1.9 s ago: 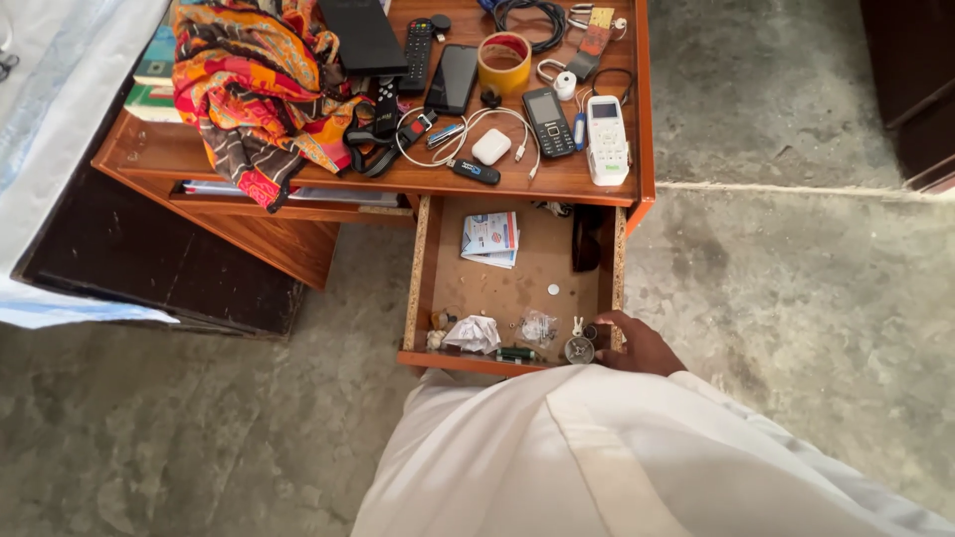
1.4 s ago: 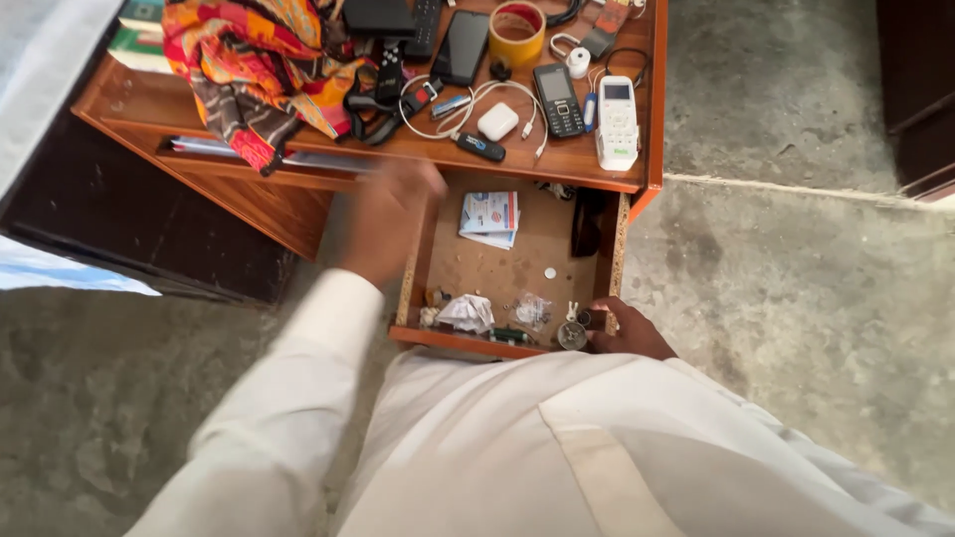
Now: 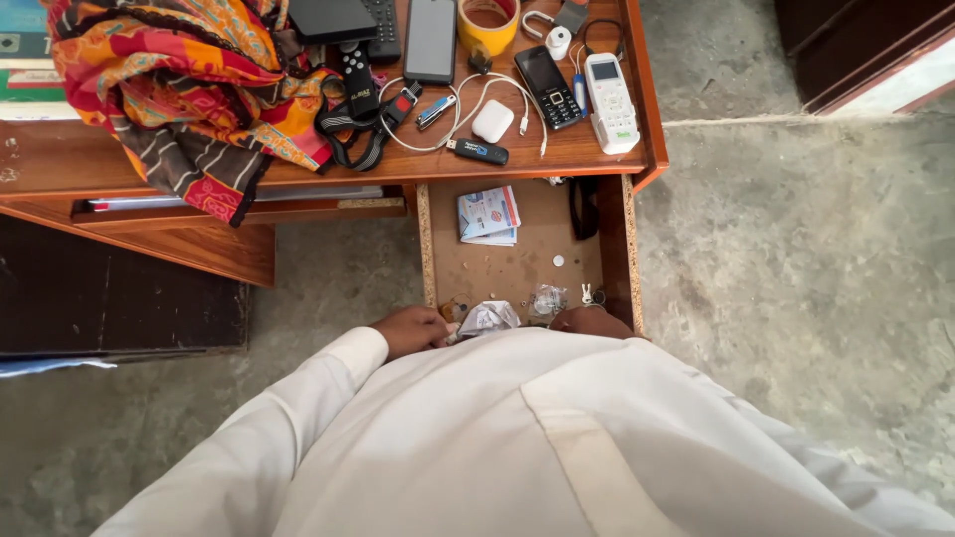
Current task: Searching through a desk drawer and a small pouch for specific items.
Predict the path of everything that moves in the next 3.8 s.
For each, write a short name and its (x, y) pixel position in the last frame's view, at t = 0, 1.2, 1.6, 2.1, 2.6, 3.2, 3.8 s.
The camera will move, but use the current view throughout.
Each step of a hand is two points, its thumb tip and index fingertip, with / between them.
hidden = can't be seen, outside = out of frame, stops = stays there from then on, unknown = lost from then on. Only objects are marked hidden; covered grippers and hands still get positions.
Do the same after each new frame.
orange and red patterned cloth: (194, 92) (194, 92) (220, 52) (213, 67) (214, 65) (198, 67) (158, 88)
left hand: (451, 328)/(445, 340) (318, 102)/(313, 75) (318, 120)/(327, 81) (273, 116)/(278, 101) (341, 152)/(328, 74) (271, 132)/(252, 100) (176, 83)/(128, 53)
right hand: (542, 340)/(537, 321) (463, 307)/(466, 290) (405, 221)/(407, 184) (395, 192)/(388, 127) (394, 182)/(385, 127) (403, 190)/(408, 149) (397, 184)/(406, 143)

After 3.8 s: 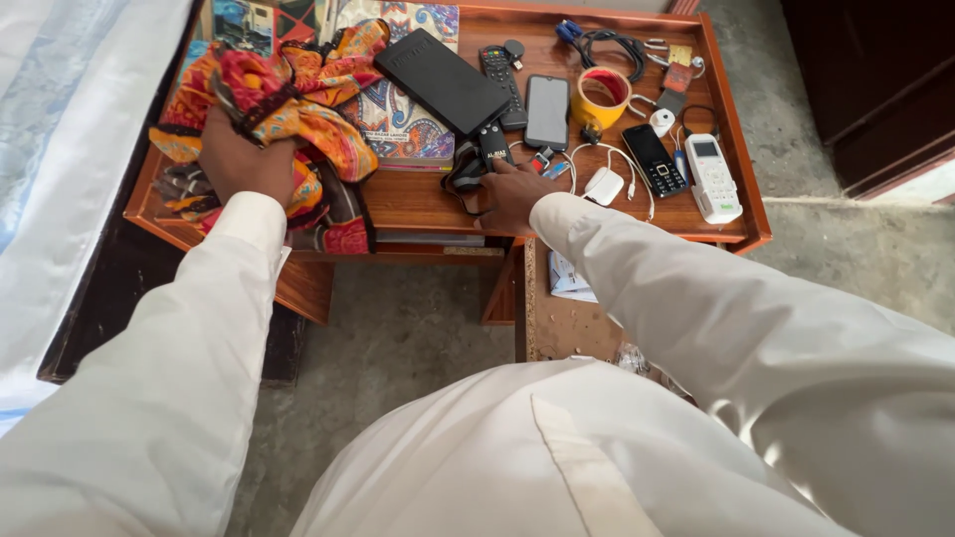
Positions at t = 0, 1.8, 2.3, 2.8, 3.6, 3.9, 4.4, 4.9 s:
orange and red patterned cloth: (276, 131) hidden (385, 327) (420, 319) (449, 299) (458, 307) (449, 306) (448, 305)
right hand: (477, 229)/(484, 191) (482, 219)/(484, 180) (381, 283)/(371, 245) (416, 241)/(409, 245) (499, 187)/(488, 196) (494, 187)/(481, 193) (503, 182)/(489, 183) (493, 190)/(483, 198)

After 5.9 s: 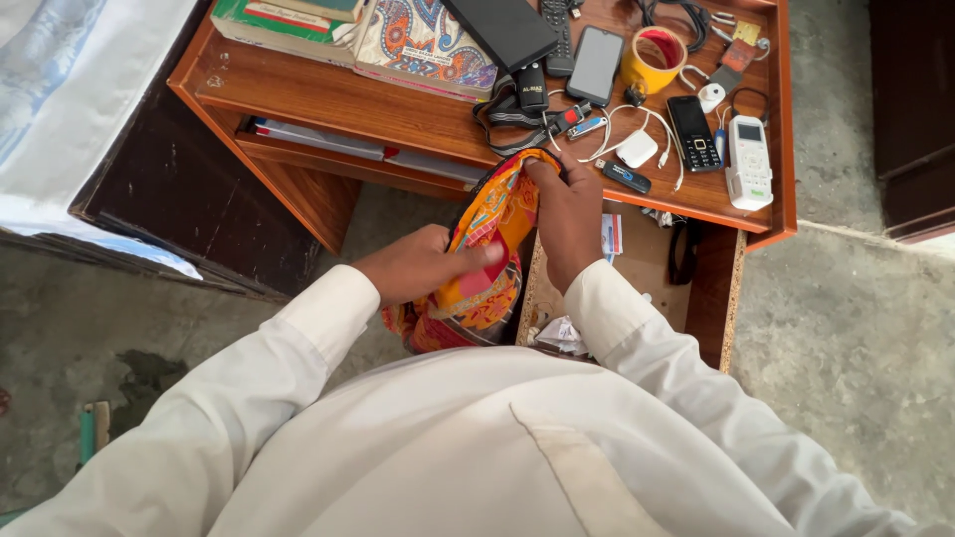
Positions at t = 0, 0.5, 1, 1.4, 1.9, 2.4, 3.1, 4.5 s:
orange and red patterned cloth: (475, 261) (468, 257) (462, 257) (469, 244) (462, 256) (522, 249) (543, 257) (536, 311)
left hand: (492, 249)/(486, 279) (485, 263)/(475, 288) (482, 242)/(472, 273) (479, 211)/(482, 244) (441, 198)/(434, 223) (537, 183)/(539, 217) (545, 202)/(549, 236) (578, 333)/(564, 329)
right hand: (533, 161)/(523, 158) (520, 159)/(509, 164) (523, 156)/(521, 152) (529, 161)/(542, 150) (531, 180)/(529, 178) (570, 186)/(557, 194) (567, 253)/(556, 246) (631, 380)/(597, 361)

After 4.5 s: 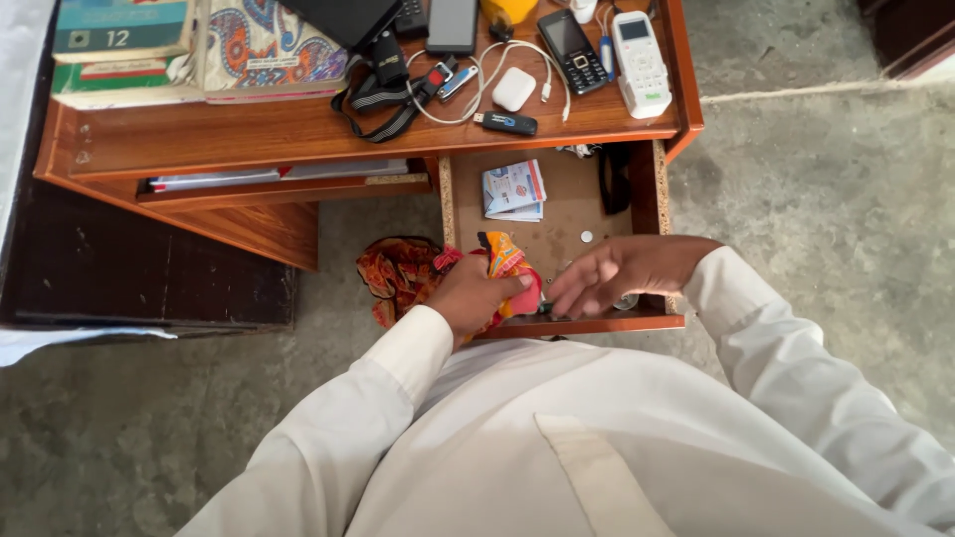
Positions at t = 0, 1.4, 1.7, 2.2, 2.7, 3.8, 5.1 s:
orange and red patterned cloth: (485, 268) (527, 221) (516, 227) (489, 240) (482, 240) (497, 232) (499, 235)
left hand: (529, 278)/(521, 277) (541, 213)/(522, 233) (536, 218)/(518, 237) (515, 233)/(490, 250) (505, 226)/(487, 246) (519, 225)/(510, 243) (518, 228)/(513, 248)
right hand: (593, 308)/(557, 299) (568, 246)/(563, 250) (544, 237)/(540, 236) (495, 245)/(500, 238) (497, 241)/(496, 237) (512, 241)/(518, 249) (511, 246)/(521, 254)

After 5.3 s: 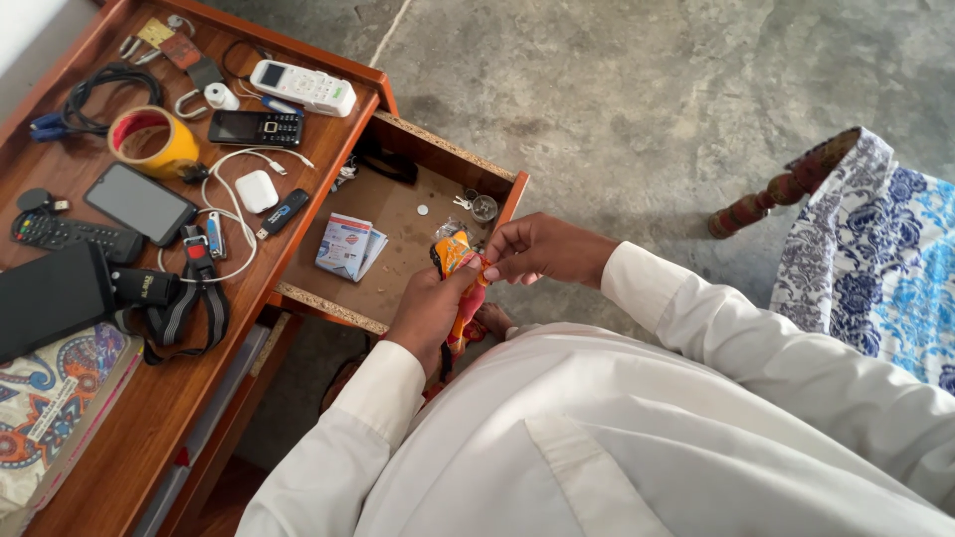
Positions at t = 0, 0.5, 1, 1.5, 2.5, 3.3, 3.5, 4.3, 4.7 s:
orange and red patterned cloth: (467, 283) (468, 290) (464, 290) (454, 289) (453, 288) (452, 281) (455, 284) (454, 282) (452, 296)
left hand: (474, 263)/(481, 282) (469, 263)/(480, 282) (466, 262)/(477, 284) (455, 263)/(467, 284) (446, 253)/(466, 262) (445, 250)/(465, 259) (444, 250)/(466, 258) (445, 253)/(466, 261) (442, 263)/(463, 273)
right hand: (488, 276)/(491, 274) (486, 277)/(496, 272) (482, 276)/(494, 272) (471, 277)/(483, 281) (466, 261)/(474, 274) (463, 256)/(471, 265) (465, 255)/(474, 266) (468, 256)/(475, 262) (465, 263)/(472, 275)

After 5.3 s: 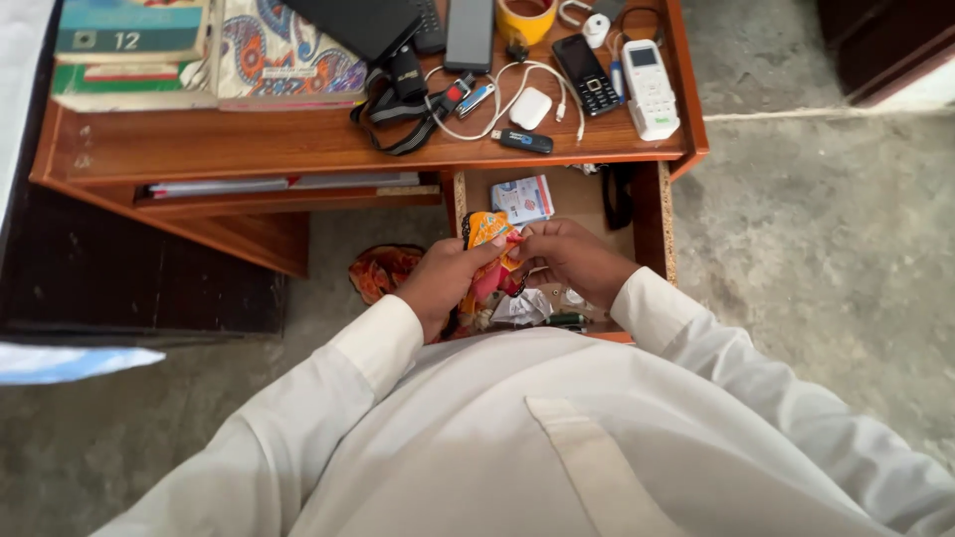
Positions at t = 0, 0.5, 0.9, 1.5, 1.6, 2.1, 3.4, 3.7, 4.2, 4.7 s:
orange and red patterned cloth: (485, 265) (482, 281) (488, 276) (464, 282) (462, 282) (442, 290) (411, 255) (412, 260) (390, 252) (382, 240)
black USB dongle: (524, 142) (524, 142) (524, 142) (532, 145) (527, 144) (530, 149) (412, 213) (398, 216) (391, 214) (401, 178)
left hand: (499, 240)/(507, 258) (484, 249)/(492, 271) (494, 245)/(505, 266) (455, 241)/(471, 253) (452, 243)/(471, 256) (423, 258)/(448, 269) (407, 210)/(425, 223) (403, 212)/(425, 222) (385, 191)/(414, 201) (387, 161)/(416, 175)
right hand: (518, 248)/(515, 254) (529, 251)/(532, 258) (555, 315)/(529, 307) (535, 157)/(542, 134) (536, 158)/(539, 134) (535, 167)/(539, 133) (456, 223)/(451, 202) (430, 235)/(436, 208) (416, 229)/(429, 204) (435, 193)/(451, 159)

